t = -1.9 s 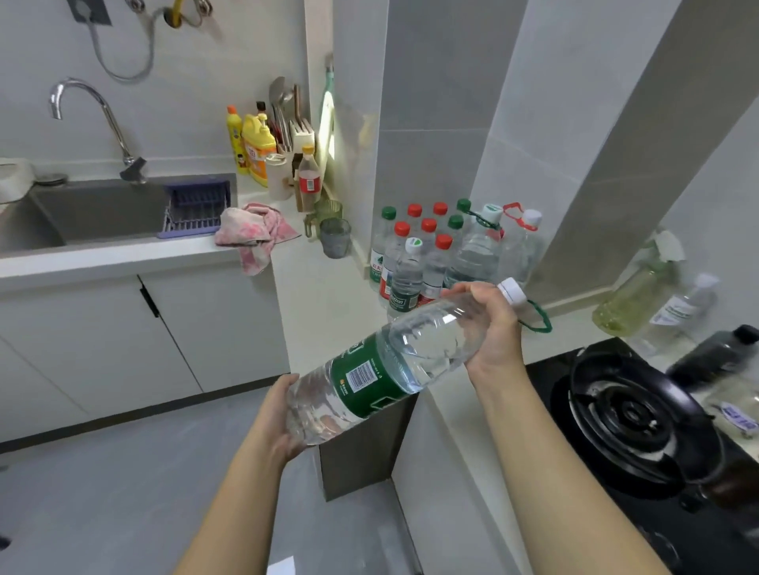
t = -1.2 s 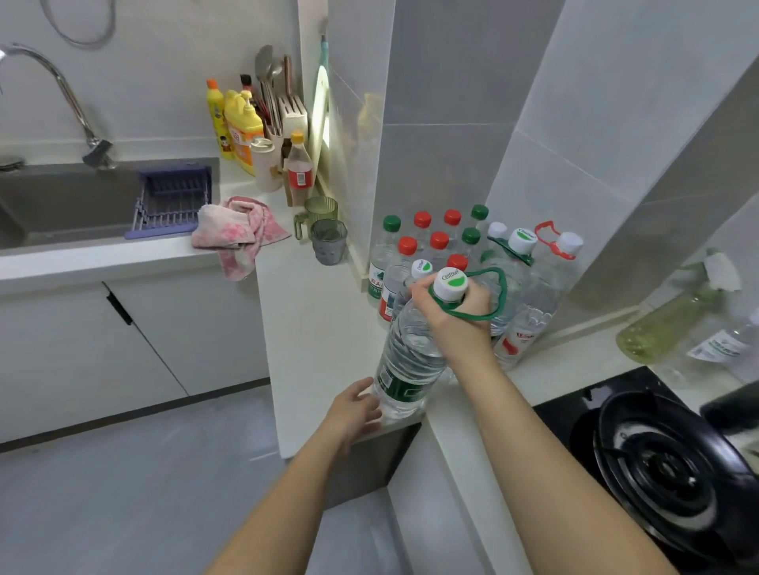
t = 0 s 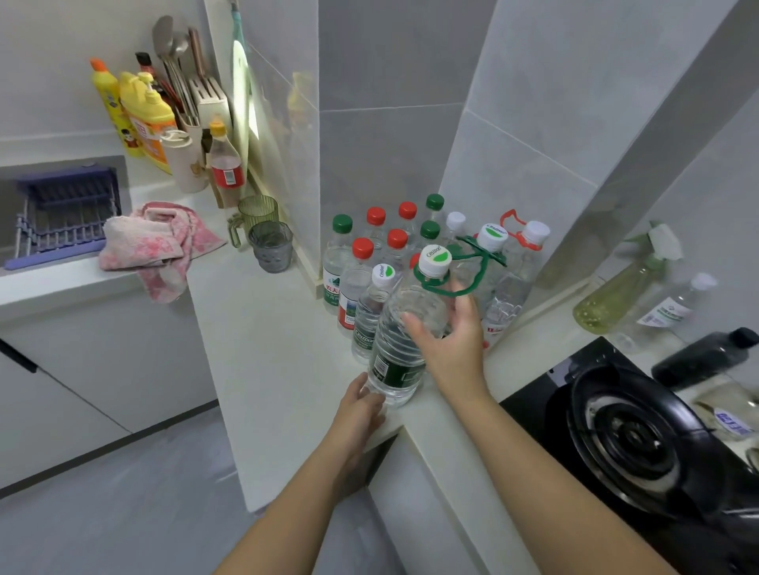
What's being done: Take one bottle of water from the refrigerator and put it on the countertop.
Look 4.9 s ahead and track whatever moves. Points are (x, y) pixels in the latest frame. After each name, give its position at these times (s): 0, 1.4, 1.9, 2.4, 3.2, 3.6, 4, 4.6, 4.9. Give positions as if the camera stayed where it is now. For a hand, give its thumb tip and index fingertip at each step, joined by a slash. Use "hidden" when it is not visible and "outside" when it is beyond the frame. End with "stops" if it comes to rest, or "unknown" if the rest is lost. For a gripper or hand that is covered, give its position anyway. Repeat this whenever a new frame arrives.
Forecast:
large green-label water bottle: (407, 332) (416, 333) (418, 333) (420, 337) (422, 332) (420, 334) (421, 334) (410, 329) (410, 329)
left hand: (383, 402)/(386, 379) (336, 288)/(336, 279) (345, 301)/(333, 279) (346, 306)/(336, 284) (346, 319)/(351, 303) (340, 299)/(330, 278) (341, 299)/(332, 278) (336, 327)/(324, 308) (320, 381)/(298, 350)
right hand: (402, 312)/(432, 279) (445, 349)/(459, 340) unknown

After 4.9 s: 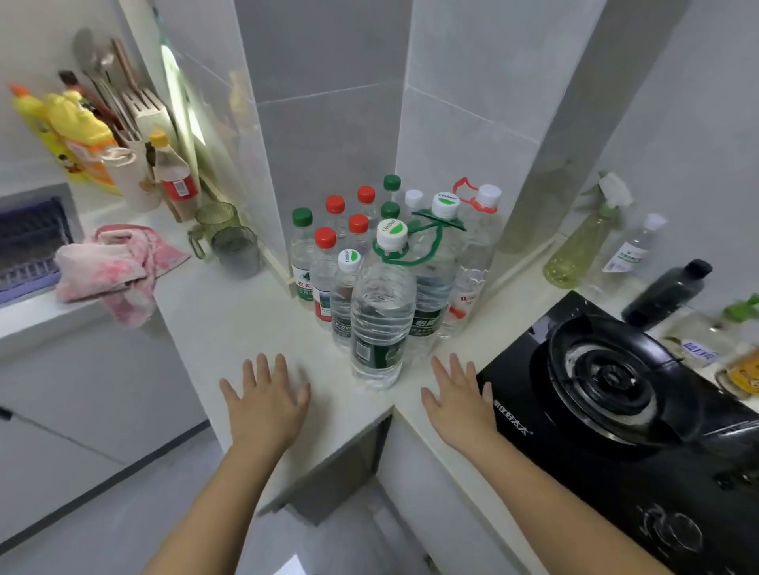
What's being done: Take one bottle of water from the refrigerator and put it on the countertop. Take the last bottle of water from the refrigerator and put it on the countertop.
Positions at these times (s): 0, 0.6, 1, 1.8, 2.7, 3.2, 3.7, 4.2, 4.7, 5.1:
left hand: (302, 376)/(276, 351) (278, 500)/(238, 462) outside unknown
right hand: (426, 386)/(436, 354) (356, 434)/(343, 380) outside unknown

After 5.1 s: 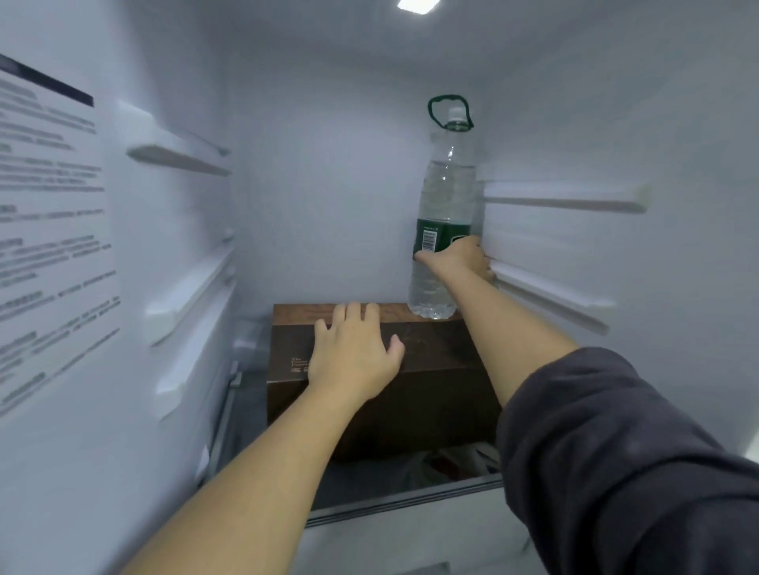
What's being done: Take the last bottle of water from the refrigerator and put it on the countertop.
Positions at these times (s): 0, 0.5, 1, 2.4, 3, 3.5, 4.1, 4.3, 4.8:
large green-label water bottle: (446, 219) (453, 227) (451, 230) (520, 229) outside hidden hidden hidden hidden
left hand: (394, 329)/(373, 305) (393, 331)/(373, 310) (389, 334)/(373, 310) (500, 328)/(470, 270) (582, 438)/(553, 342) outside unknown
right hand: (413, 251)/(464, 247) (415, 275)/(443, 268) (433, 183)/(478, 198) (562, 112)/(570, 102) outside unknown

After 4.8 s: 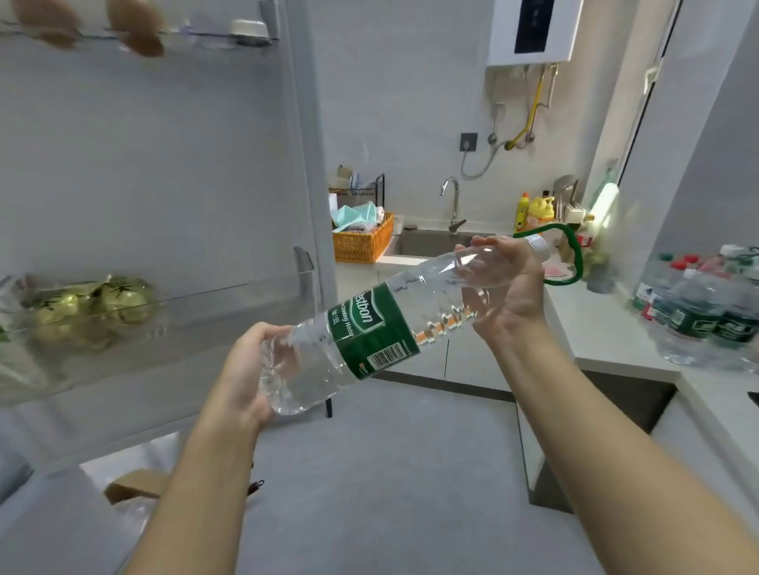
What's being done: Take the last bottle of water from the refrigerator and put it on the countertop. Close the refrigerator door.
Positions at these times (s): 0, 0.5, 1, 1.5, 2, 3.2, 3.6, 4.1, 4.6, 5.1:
large green-label water bottle: (397, 318) (595, 315) (643, 296) (637, 274) (642, 292) (640, 281) (643, 279) stops
left hand: (294, 334)/(297, 341) (495, 324)/(502, 326) (557, 303)/(559, 304) (571, 283)/(578, 285) (596, 314)/(604, 318) (623, 316)/(618, 307) (625, 312)/(619, 303) (625, 310)/(603, 289) (594, 279)/(579, 253) (526, 278)/(509, 245)
right hand: (486, 239)/(477, 242) (695, 245)/(691, 245) (721, 240)/(725, 238) (698, 222)/(695, 222) (662, 232)/(670, 243) (637, 241)/(646, 237) (640, 240)/(655, 236) (640, 248)/(667, 242) (625, 275)/(639, 253) (557, 265)/(559, 236)

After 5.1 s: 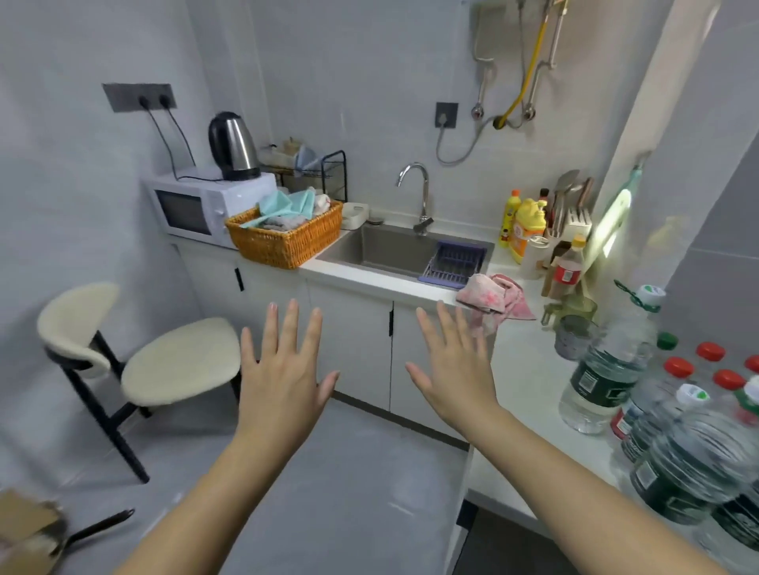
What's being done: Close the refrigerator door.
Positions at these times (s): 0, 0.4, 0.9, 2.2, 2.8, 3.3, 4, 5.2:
left hand: (331, 379)/(308, 316) (78, 408)/(16, 341) outside unknown
right hand: (406, 356)/(423, 302) (196, 369)/(202, 299) outside outside unknown

